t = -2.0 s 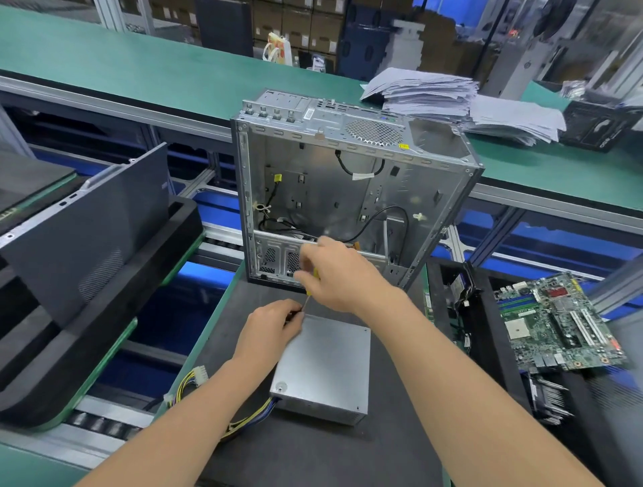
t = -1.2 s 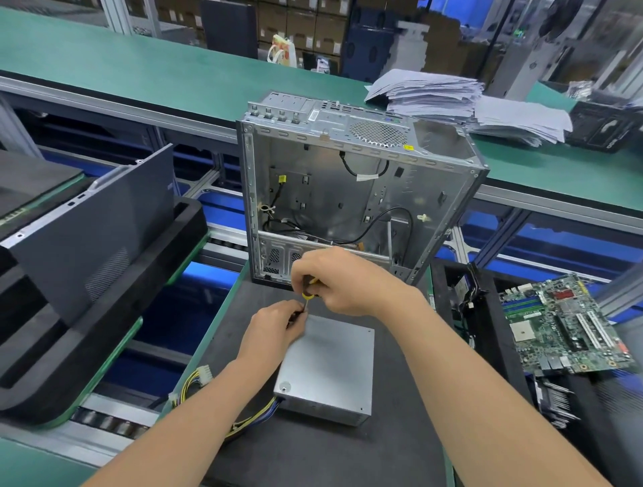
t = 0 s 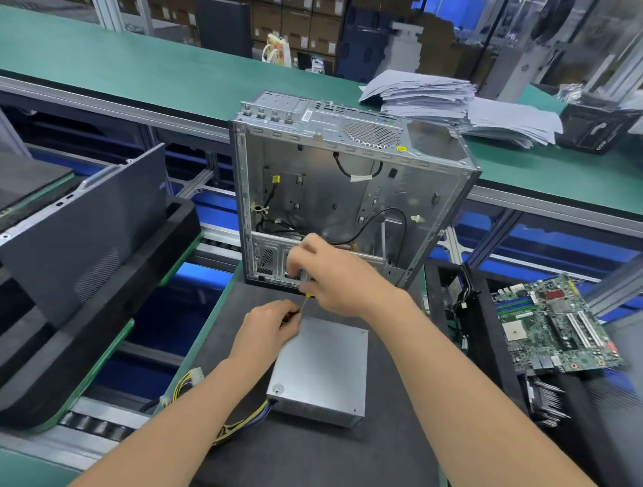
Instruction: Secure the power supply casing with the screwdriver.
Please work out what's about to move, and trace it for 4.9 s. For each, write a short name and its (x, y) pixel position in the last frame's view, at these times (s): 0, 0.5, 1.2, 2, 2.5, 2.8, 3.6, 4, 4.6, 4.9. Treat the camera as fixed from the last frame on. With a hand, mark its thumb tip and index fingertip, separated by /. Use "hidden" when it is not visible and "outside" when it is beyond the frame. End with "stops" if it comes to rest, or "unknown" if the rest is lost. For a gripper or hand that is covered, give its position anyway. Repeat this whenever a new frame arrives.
yellow and black screwdriver: (307, 293) (312, 291) (312, 290) (306, 278) (324, 298) (367, 302) (457, 354) (455, 342) (414, 304) (393, 305)
left hand: (297, 315)/(296, 312) (297, 317)/(296, 312) (297, 317)/(296, 313) (296, 317)/(293, 318) (301, 318)/(301, 316) (316, 314)/(326, 314) (393, 352)/(396, 349) (390, 341)/(399, 340) (347, 291)/(345, 281) (333, 289)/(332, 279)
right hand: (308, 282)/(300, 277) (307, 256)/(329, 271) (304, 256)/(330, 274) (294, 270)/(306, 265) (324, 290)/(326, 286) (383, 300)/(363, 296) (464, 362)/(456, 353) (460, 351)/(453, 340) (422, 314)/(419, 302) (397, 309)/(396, 303)

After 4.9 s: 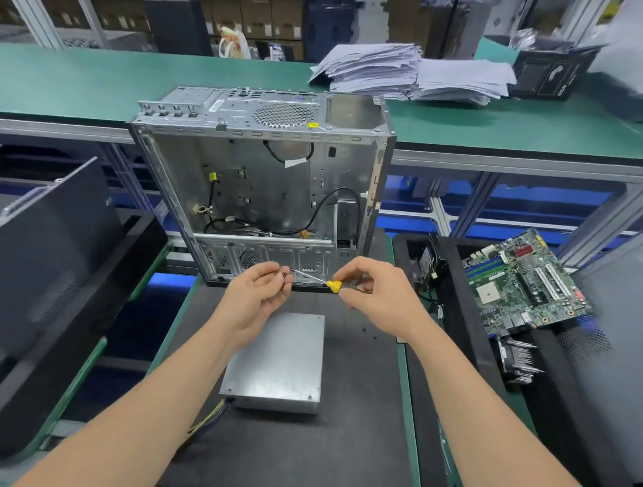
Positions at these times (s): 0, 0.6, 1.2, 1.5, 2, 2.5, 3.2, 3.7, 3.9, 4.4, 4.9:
yellow and black screwdriver: (335, 286) (333, 290) (353, 273) (362, 274) (346, 281) (338, 280) (321, 276) (317, 287) (322, 274) (315, 285) (319, 292)
small dark screw: (290, 269) (294, 287) (313, 290) (320, 293) (319, 316) (316, 315) hidden hidden hidden hidden hidden
left hand: (280, 279)/(279, 269) (285, 289)/(289, 280) (299, 291)/(305, 279) (306, 311)/(311, 295) (329, 342)/(309, 325) (328, 339)/(309, 324) (320, 318)/(319, 317) stops
right hand: (340, 290)/(336, 284) (340, 296)/(329, 286) (360, 265)/(361, 265) (370, 264)/(370, 264) (344, 271)/(347, 269) (333, 271)/(335, 266) (304, 277)/(329, 274) (324, 288)/(312, 290) (312, 273)/(314, 273) (317, 284)/(310, 287) (311, 259)/(329, 269)

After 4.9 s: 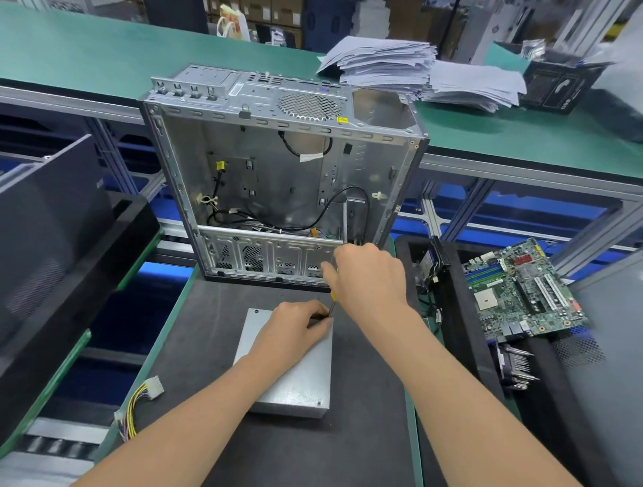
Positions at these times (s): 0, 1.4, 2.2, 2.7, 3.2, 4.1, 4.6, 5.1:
yellow and black screwdriver: (334, 295) (338, 282) (334, 279) (332, 288) (334, 282) (329, 284) (332, 289) (344, 279)
left hand: (327, 318)/(327, 318) (327, 319)/(326, 322) (323, 318)/(327, 320) (308, 320)/(325, 320) (313, 322)/(326, 320) (308, 325)/(323, 318) (315, 323)/(325, 317) (334, 318)/(325, 319)
right hand: (326, 261)/(345, 272) (322, 282)/(335, 280) (319, 284)/(327, 279) (333, 293)/(328, 288) (334, 277)/(341, 277) (323, 289)/(324, 281) (324, 303)/(321, 292) (318, 279)/(343, 279)

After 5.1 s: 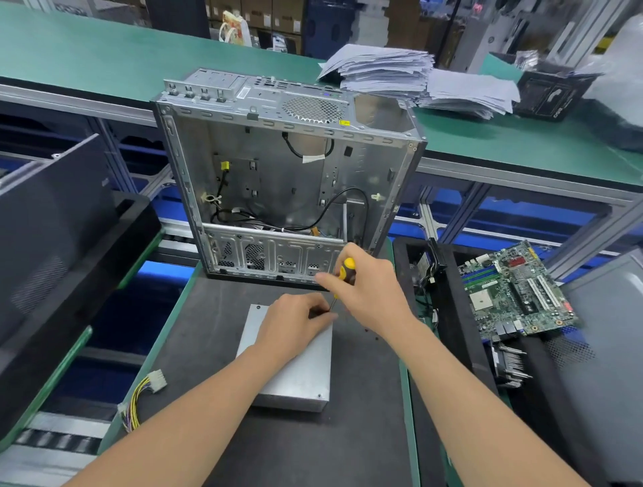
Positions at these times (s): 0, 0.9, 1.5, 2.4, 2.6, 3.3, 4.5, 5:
yellow and black screwdriver: (345, 275) (324, 281) (331, 282) (334, 276) stops
left hand: (334, 314)/(325, 315) (328, 312)/(318, 321) (328, 313)/(323, 319) (325, 315)/(326, 315) (318, 317)/(327, 313) (327, 313)/(326, 313) stops
right hand: (319, 274)/(343, 275) (324, 293)/(315, 285) (331, 288)/(322, 279) (319, 277)/(334, 276) (316, 276)/(335, 277) (321, 284)/(338, 278) (318, 287)/(332, 282) (332, 287)/(325, 284)

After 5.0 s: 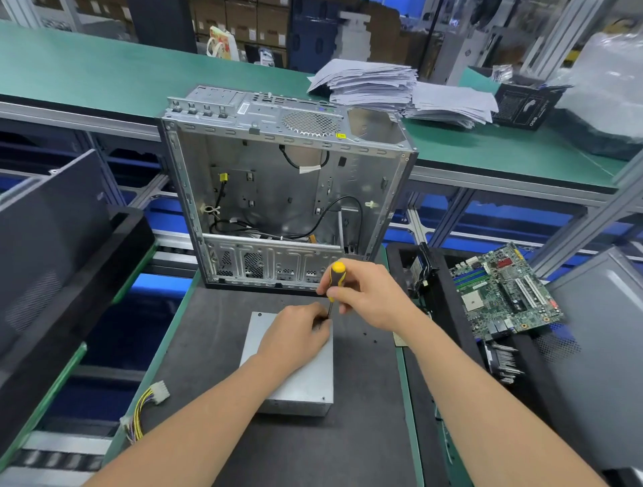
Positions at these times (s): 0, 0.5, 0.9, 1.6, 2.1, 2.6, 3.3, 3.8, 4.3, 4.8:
yellow and black screwdriver: (336, 282) (335, 282) (335, 278) (401, 287) (438, 318) (441, 305) (377, 262) (319, 282) (285, 301) (261, 329)
small dark screw: hidden hidden hidden hidden hidden hidden (332, 295) (287, 323) (265, 350) (244, 381)
left hand: (325, 320)/(325, 323) (330, 317)/(325, 321) (328, 319)/(323, 323) (332, 310)/(330, 317) (361, 329)/(364, 323) (361, 326)/(367, 325) (328, 303)/(327, 304) (286, 330)/(283, 332) (265, 357)/(261, 355) (235, 370)/(247, 382)
right hand: (332, 291)/(326, 289) (332, 288)/(325, 277) (323, 287)/(328, 278) (391, 282)/(394, 278) (428, 317)/(432, 314) (436, 299)/(439, 294) (379, 252)/(383, 248) (317, 280)/(320, 268) (283, 295)/(282, 280) (257, 326)/(255, 310)

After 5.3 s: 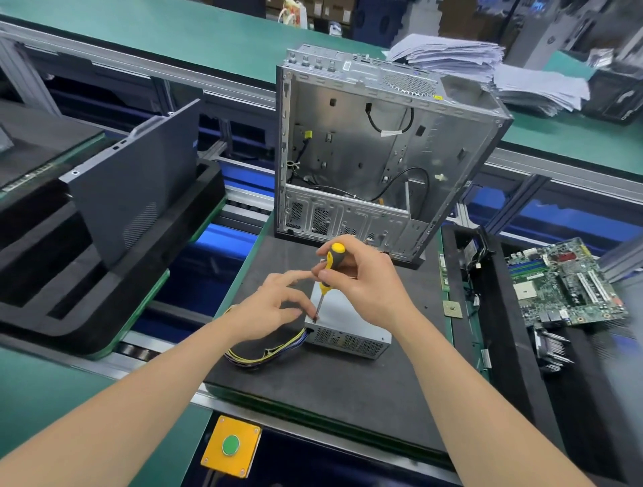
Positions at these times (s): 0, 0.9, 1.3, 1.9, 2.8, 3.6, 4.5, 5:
yellow and black screwdriver: (329, 274) (329, 283) (329, 288) (318, 279) (326, 288) (326, 286) (324, 290) (332, 287)
left hand: (299, 312)/(315, 319) (323, 324)/(316, 319) stops
right hand: (325, 273)/(323, 257) (317, 282)/(305, 275) (299, 251)/(337, 266) (311, 264)/(328, 273) (314, 258)/(345, 276) (309, 271)/(331, 275) (340, 284)/(324, 288) (313, 252)/(356, 274)

